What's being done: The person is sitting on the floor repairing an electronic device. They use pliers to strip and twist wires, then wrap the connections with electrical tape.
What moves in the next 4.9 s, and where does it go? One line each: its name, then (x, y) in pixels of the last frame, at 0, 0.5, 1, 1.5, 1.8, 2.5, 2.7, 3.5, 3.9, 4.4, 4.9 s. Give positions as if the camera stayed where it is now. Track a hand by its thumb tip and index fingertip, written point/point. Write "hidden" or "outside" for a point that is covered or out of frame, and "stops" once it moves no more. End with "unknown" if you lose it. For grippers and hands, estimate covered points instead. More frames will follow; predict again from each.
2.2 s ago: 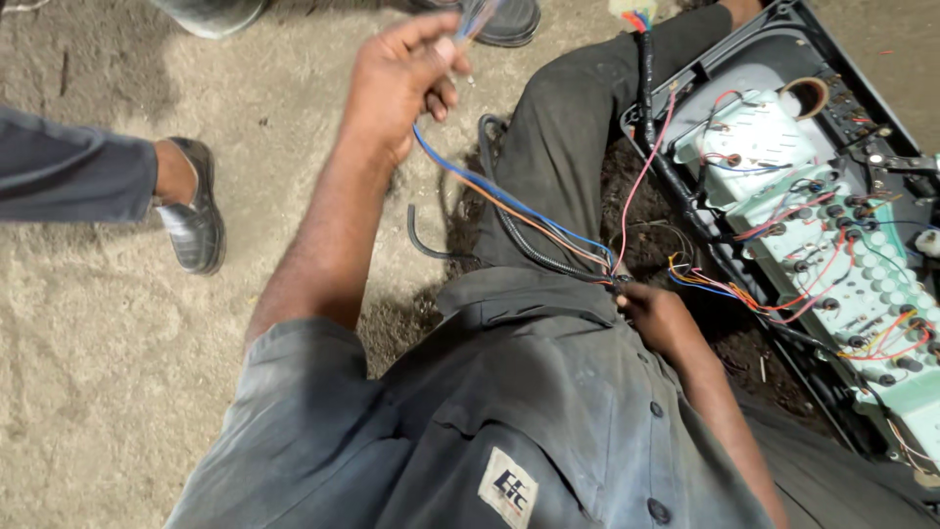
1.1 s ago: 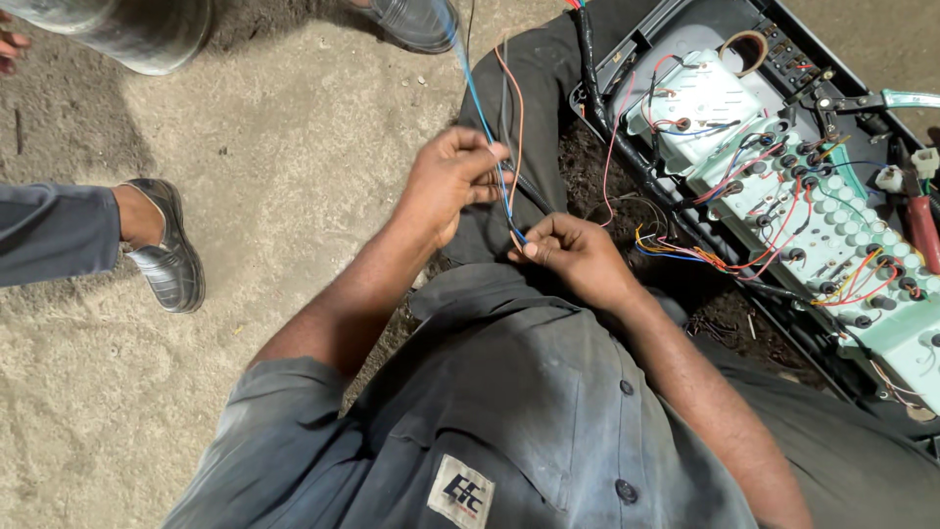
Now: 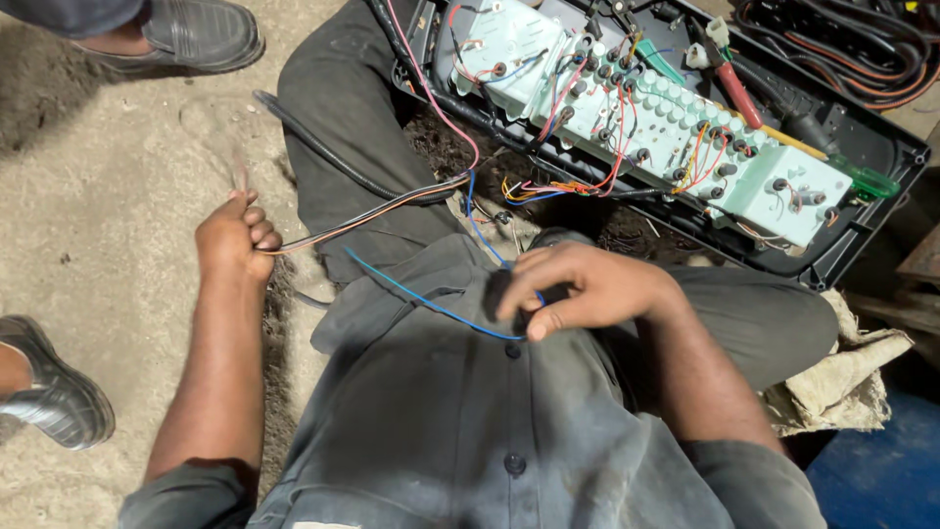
blue wire: (477, 326) (556, 258) (514, 239) (533, 306) (544, 310) (517, 319) (505, 324) (506, 316) (499, 319) (495, 317) (451, 252)
bundle of orange, grey and black wires: (345, 225) (326, 239) (350, 209) stops
red-handled needle-nose pliers: (730, 81) (730, 81) (730, 81) (730, 81) (724, 78) (722, 269) (676, 275) (615, 277) (587, 266) (578, 261) (572, 254)
left hand: (237, 194)/(249, 198) (232, 210)/(237, 224) (491, 130)/(502, 128) (487, 153)/(499, 163) (453, 137)/(472, 144) (611, 250)/(611, 254) (579, 281)/(582, 286) (568, 233)/(575, 233) (563, 243)/(566, 246) (558, 237)/(560, 233) (545, 221)/(542, 229)
right hand: (533, 336)/(508, 314) (610, 270)/(588, 273) (523, 269)/(524, 271) (746, 114)/(749, 114) (707, 99)/(729, 104) (720, 320)/(699, 253) (670, 308)/(654, 321) (600, 310)/(599, 270) (581, 308)/(586, 267) (578, 297)/(579, 266) (555, 298)/(542, 287)

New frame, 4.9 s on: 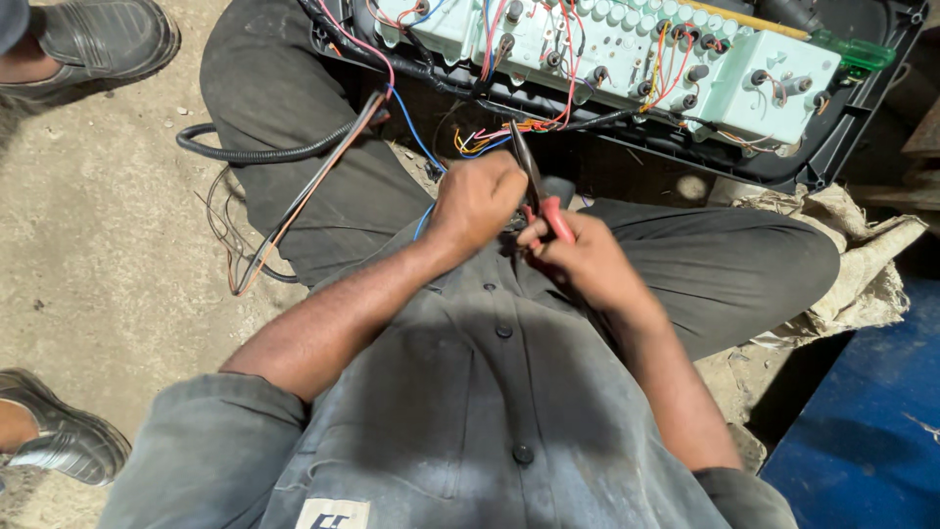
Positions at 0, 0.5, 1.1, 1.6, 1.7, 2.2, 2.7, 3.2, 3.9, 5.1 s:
blue wire: (423, 223) (440, 278) (452, 278) (458, 275) (457, 275) (461, 263) (444, 276) (449, 266) (461, 264) (467, 262)
red-handled needle-nose pliers: (546, 203) (681, 147) (716, 61) stops
left hand: (514, 172)/(514, 182) (524, 152)/(537, 155) (530, 180)/(538, 179) (525, 168)/(540, 148) (524, 167)/(539, 145) (540, 163)/(559, 142) (521, 179)/(524, 177) (522, 164)/(531, 157) (525, 162)/(533, 150) (528, 162)/(539, 154)
right hand: (542, 251)/(527, 243) (643, 196)/(643, 189) (585, 160)/(581, 158) (571, 136)/(558, 145) (573, 140)/(561, 143) (545, 159)/(540, 166) (535, 168)/(531, 164) (532, 168)/(531, 164) (538, 165)/(539, 158) (539, 170)/(545, 160)

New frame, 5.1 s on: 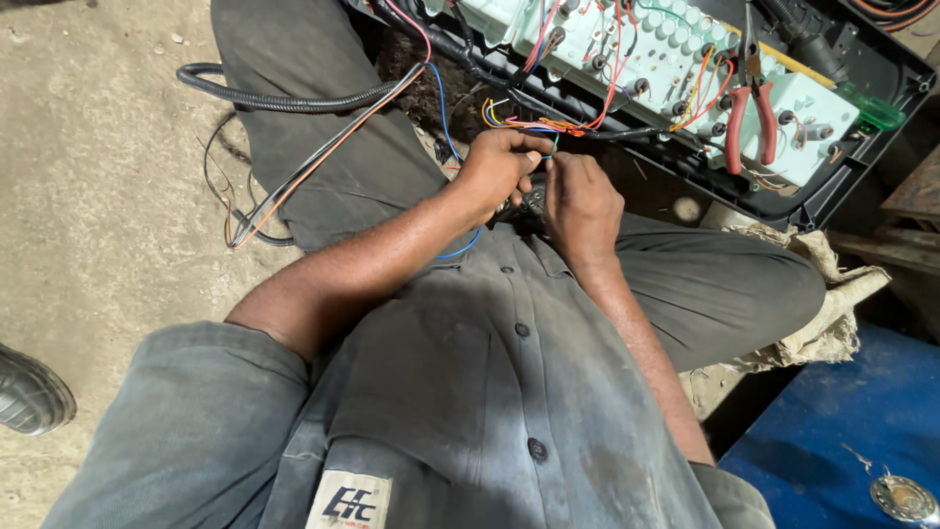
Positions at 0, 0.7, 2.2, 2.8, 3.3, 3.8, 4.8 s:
blue wire: (463, 250) (461, 248) (462, 249) (459, 254) (476, 230) (484, 224) (476, 228)
right hand: (551, 168)/(557, 160) (555, 157)/(547, 163) (557, 156)/(551, 165) (559, 154)/(545, 159) (565, 151)/(556, 163) (548, 154)/(539, 165) (545, 148)/(533, 159)

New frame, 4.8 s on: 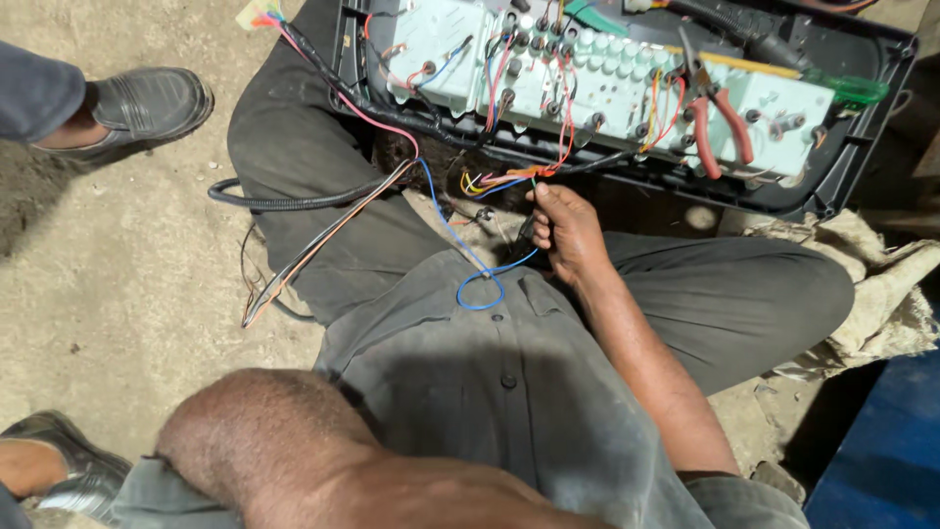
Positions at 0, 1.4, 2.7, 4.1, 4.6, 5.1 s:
blue wire: (489, 275) (497, 274) (500, 281) (509, 278) (502, 277) (498, 280)
roll of black electrical tape: hidden (526, 200) (534, 187) (522, 206) (521, 191) (546, 190)
left hand: outside (529, 214)/(532, 201) (539, 195)/(526, 209) (528, 199)/(515, 209) (528, 187)/(516, 195) (532, 197)/(531, 183)
right hand: (540, 188)/(532, 201) (545, 201)/(541, 194) (533, 210)/(529, 221) (542, 202)/(543, 200) (524, 207)/(521, 214) (524, 204)/(522, 209)

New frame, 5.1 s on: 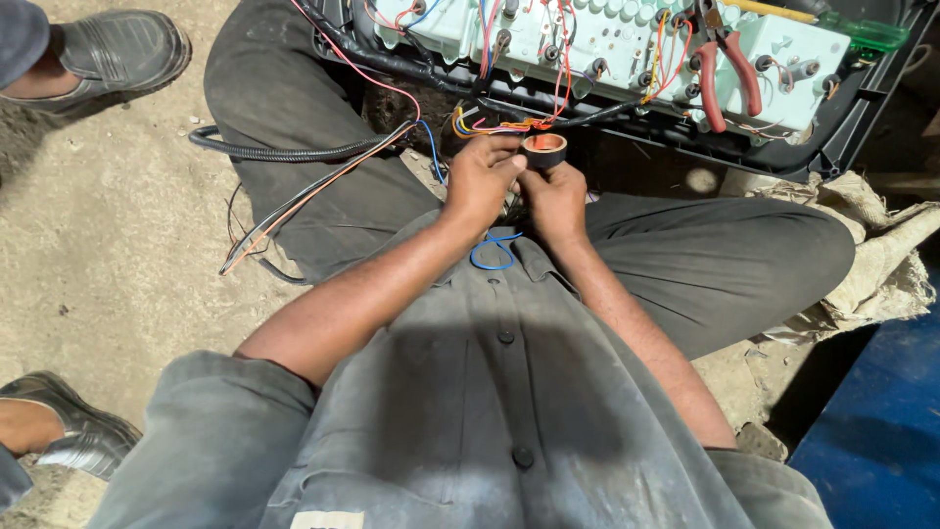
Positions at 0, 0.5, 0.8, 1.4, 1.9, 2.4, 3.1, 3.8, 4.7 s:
blue wire: (492, 241) (503, 238) (496, 238) (493, 236) (498, 233) (525, 215) (510, 241) (554, 260) hidden
roll of black electrical tape: (543, 150) (506, 149) (504, 161) (518, 151) hidden hidden hidden hidden hidden
off-white cloth sack: (878, 254) (878, 254) (878, 254) (878, 254) (878, 254) (878, 254) (878, 254) (781, 250) (703, 286)
left hand: (529, 157)/(528, 142) (502, 153)/(492, 154) (497, 183)/(488, 180) (519, 151)/(520, 159) (514, 153)/(508, 163) (544, 255)/(546, 252) outside (894, 112)/(932, 61) (766, 191)/(772, 185)
right hand: (521, 165)/(519, 171) (530, 157)/(529, 157) (529, 159)/(525, 161) (525, 141)/(523, 144) (517, 140)/(521, 145) (526, 121)/(520, 139) (493, 154)/(500, 144) (809, 287)/(812, 286) (713, 348)/(715, 344)

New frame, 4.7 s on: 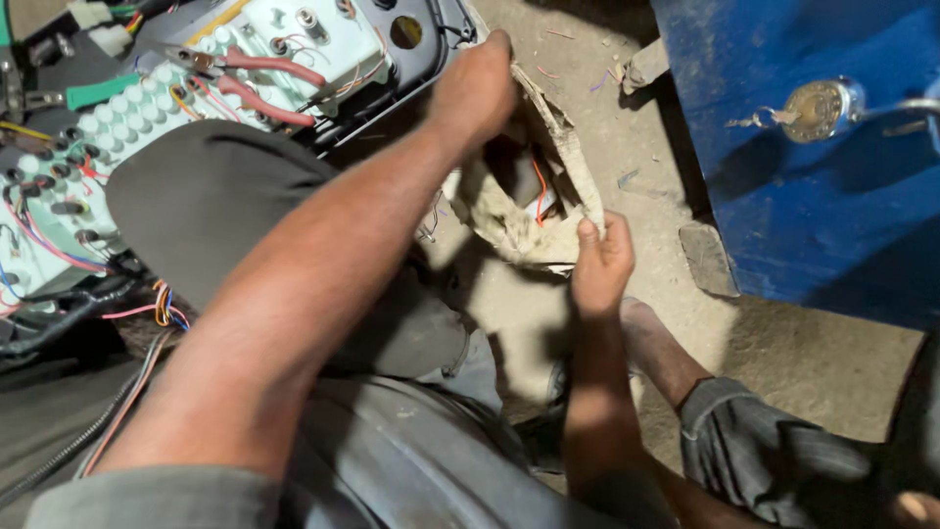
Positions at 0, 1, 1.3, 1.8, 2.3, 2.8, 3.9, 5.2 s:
off-white cloth sack: (526, 184) (522, 189) (525, 182) (551, 165) (529, 168) (524, 176) (520, 168) (505, 203)
left hand: (495, 67)/(498, 56) (463, 184)/(465, 152) (457, 181)/(465, 155) (475, 142)/(491, 122) (451, 173)/(485, 127) (425, 173)/(458, 103) (438, 181)/(471, 124) (439, 199)/(472, 144)
right hand: (583, 220)/(583, 214) (534, 279)/(564, 224) (527, 286)/(561, 214) (561, 220)/(604, 150) (466, 158)/(475, 140) (502, 238)/(502, 228) (458, 145)/(468, 129) (482, 229)/(479, 208)

